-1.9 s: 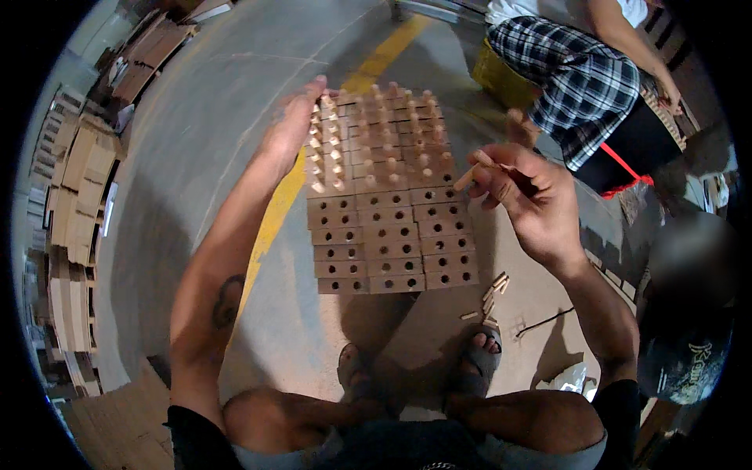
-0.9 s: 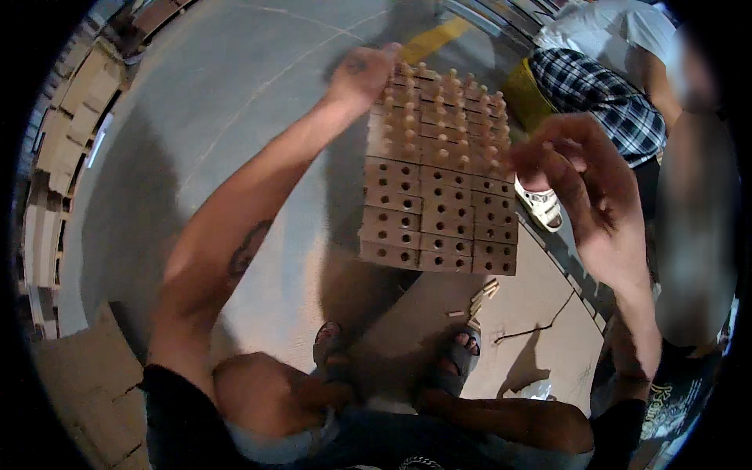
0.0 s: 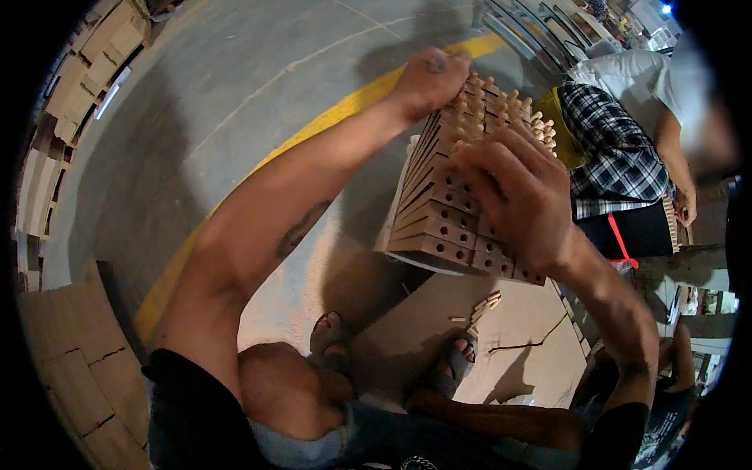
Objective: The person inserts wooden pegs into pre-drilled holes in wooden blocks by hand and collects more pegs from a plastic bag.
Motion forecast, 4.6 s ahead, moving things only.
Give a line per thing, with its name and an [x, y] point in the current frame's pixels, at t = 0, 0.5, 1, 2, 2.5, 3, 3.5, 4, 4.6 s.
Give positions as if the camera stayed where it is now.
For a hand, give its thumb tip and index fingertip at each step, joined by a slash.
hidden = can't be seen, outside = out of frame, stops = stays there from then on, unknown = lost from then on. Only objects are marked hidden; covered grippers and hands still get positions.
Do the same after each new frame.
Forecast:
wooden peg: hidden hidden hidden hidden [485, 151] [460, 160] [465, 154] stops
wooden peg: hidden hidden hidden hidden [509, 125] [501, 145] [493, 164] hidden hidden
left hand: [468, 60]/[458, 78] [406, 34]/[409, 49] [422, 35]/[424, 61] [450, 52]/[442, 57] [467, 53]/[456, 68] [463, 58]/[447, 69] [446, 42]/[432, 53] [436, 47]/[429, 72] [434, 45]/[418, 63]
right hand: [469, 169]/[470, 160] [487, 202]/[469, 161] [488, 312]/[481, 294] [545, 279]/[545, 273] [505, 143]/[511, 133] [493, 162]/[473, 144] [517, 156]/[514, 152] [492, 192]/[492, 181] [502, 187]/[490, 172]

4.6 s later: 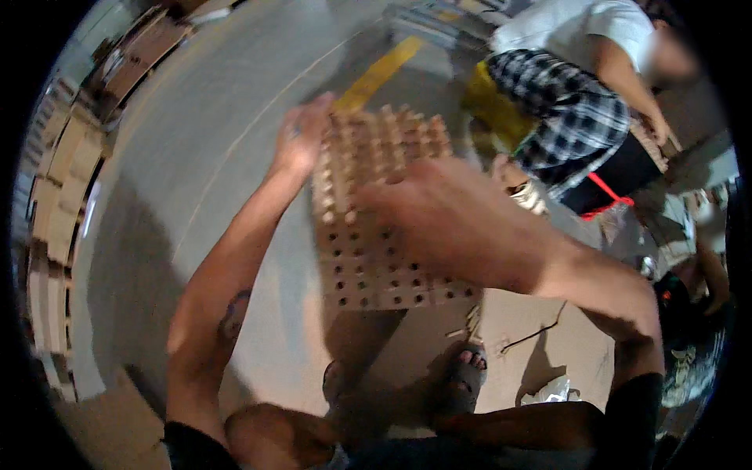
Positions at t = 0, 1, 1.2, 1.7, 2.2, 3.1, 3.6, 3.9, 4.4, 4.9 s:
small bunch of wooden pegs: [474, 321] [474, 321] [474, 321] [473, 316] [472, 316] [443, 213] [465, 188] [475, 174] [490, 155] [542, 130]
left hand: [328, 98]/[327, 117] [325, 100]/[328, 101] [308, 102]/[316, 104] [290, 104]/[303, 101] [305, 91]/[318, 107] [338, 94]/[340, 113] [313, 97]/[325, 118] [312, 97]/[320, 117] [392, 80]/[394, 63] [505, 192]/[484, 143]
right hand: [405, 227]/[391, 216] [408, 217]/[399, 198] [384, 213]/[365, 195] [465, 317]/[482, 315] [476, 319]/[479, 319] [455, 203]/[457, 195] [452, 232]/[455, 218] [457, 247]/[458, 231] [478, 165]/[485, 169] [550, 122]/[543, 127]

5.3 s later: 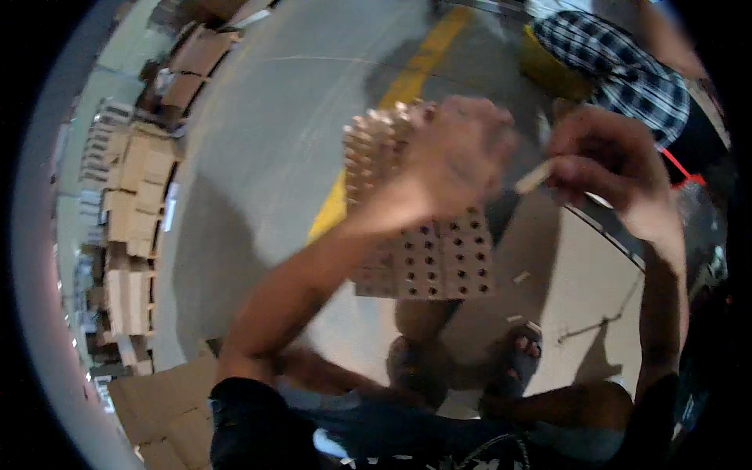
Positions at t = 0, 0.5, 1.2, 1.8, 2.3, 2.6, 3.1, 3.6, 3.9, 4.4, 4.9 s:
left hand: [511, 151]/[506, 125] [307, 87]/[311, 87] [306, 146]/[306, 153] [315, 148]/[312, 156] [331, 139]/[328, 145] [339, 143]/[332, 152] [344, 132]/[340, 140] [339, 145]/[332, 157] [338, 150]/[336, 155] [352, 71]/[367, 83] [421, 68]/[409, 77]
right hand: [558, 165]/[550, 160] [482, 216]/[452, 195] [517, 207]/[508, 189] [534, 302]/[519, 291] [529, 313]/[516, 300] [483, 368]/[460, 360] [380, 218]/[383, 204] [383, 236]/[383, 225] [381, 242]/[384, 226] [404, 233]/[402, 222] [395, 236]/[380, 226]

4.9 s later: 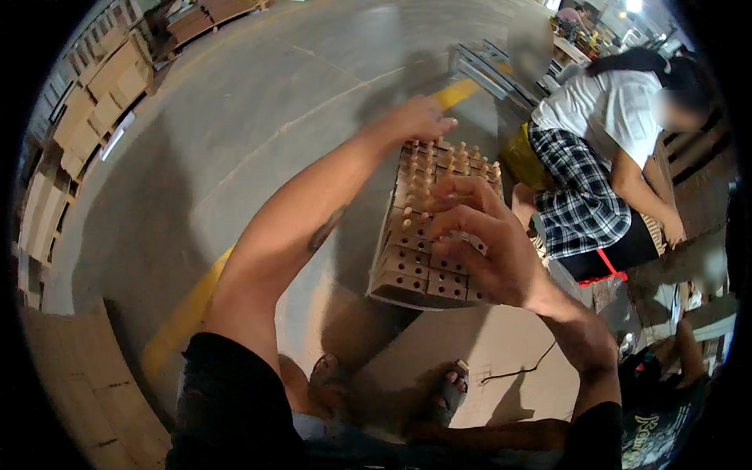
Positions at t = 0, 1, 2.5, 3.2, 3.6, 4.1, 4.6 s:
wooden peg: [462, 365] [462, 365] hidden hidden hidden hidden [465, 236]
left hand: [456, 126]/[438, 127] [432, 124]/[424, 119] [485, 163]/[476, 162] [502, 150]/[472, 154] [491, 149]/[469, 154] stops
right hand: [447, 239]/[440, 227] [463, 257]/[455, 238] [482, 386]/[476, 377] [476, 240]/[472, 232] [465, 242]/[460, 231] [478, 237]/[470, 221] [474, 233]/[474, 218]

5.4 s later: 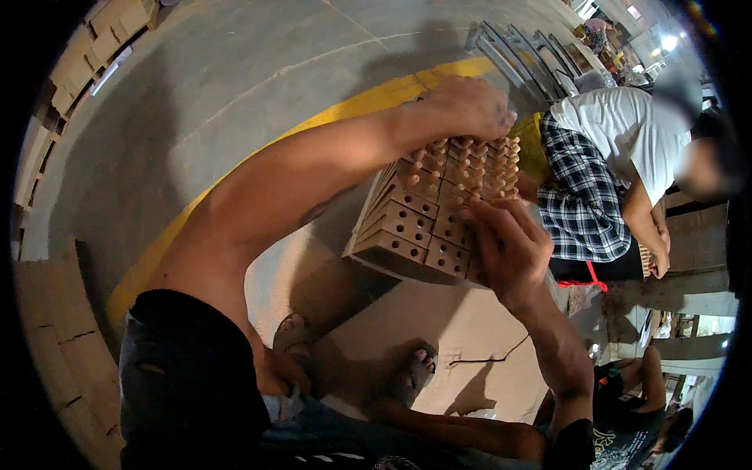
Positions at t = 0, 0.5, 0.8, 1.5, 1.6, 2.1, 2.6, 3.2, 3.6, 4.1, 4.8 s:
left hand: [516, 124]/[486, 118] [510, 126]/[479, 117] [503, 123]/[478, 111] [481, 100]/[438, 122] [481, 101]/[438, 118] [493, 112]/[456, 127] [506, 121]/[465, 117] [502, 114]/[468, 115] [485, 102]/[445, 100] [475, 89]/[422, 88] [399, 49]/[370, 81]
right hand: [474, 220]/[476, 204] [485, 256]/[469, 211] [544, 192]/[533, 160] [429, 187]/[425, 186] [421, 186]/[418, 185] [382, 195]/[376, 194] [465, 161]/[464, 155] [482, 224]/[490, 209] [450, 241]/[472, 218] [514, 314]/[512, 297] [562, 289]/[566, 283]

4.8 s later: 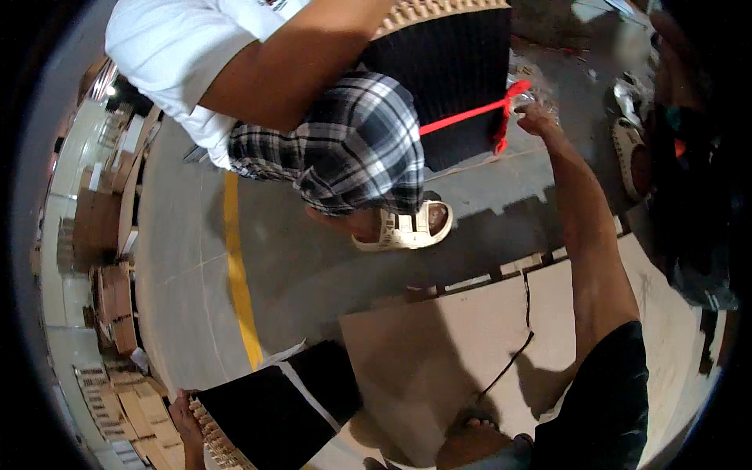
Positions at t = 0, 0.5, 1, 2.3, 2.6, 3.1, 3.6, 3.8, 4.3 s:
clear plastic bag of pegs: [535, 100] [533, 112] [529, 159] [477, 309] stops
handful of wooden pegs: hidden hidden [545, 145] [588, 160] [199, 431] [209, 451] hidden hidden hidden
wooden peg: hidden hidden hidden hidden hidden hidden hidden [238, 452] [262, 437]
left hand: [174, 396]/[197, 401] [175, 387]/[193, 396] [170, 392]/[190, 397] [159, 391]/[176, 384] [163, 429]/[221, 461] [185, 427]/[191, 436] [185, 427]/[201, 431] [171, 425]/[190, 430] [185, 421]/[206, 425]
right hand: [521, 125]/[516, 111] [537, 162]/[546, 158] [545, 158]/[545, 142] [583, 150]/[573, 149] outside [197, 455]/[194, 450] [192, 433]/[187, 430] [237, 455]/[233, 448] [259, 437]/[254, 427]

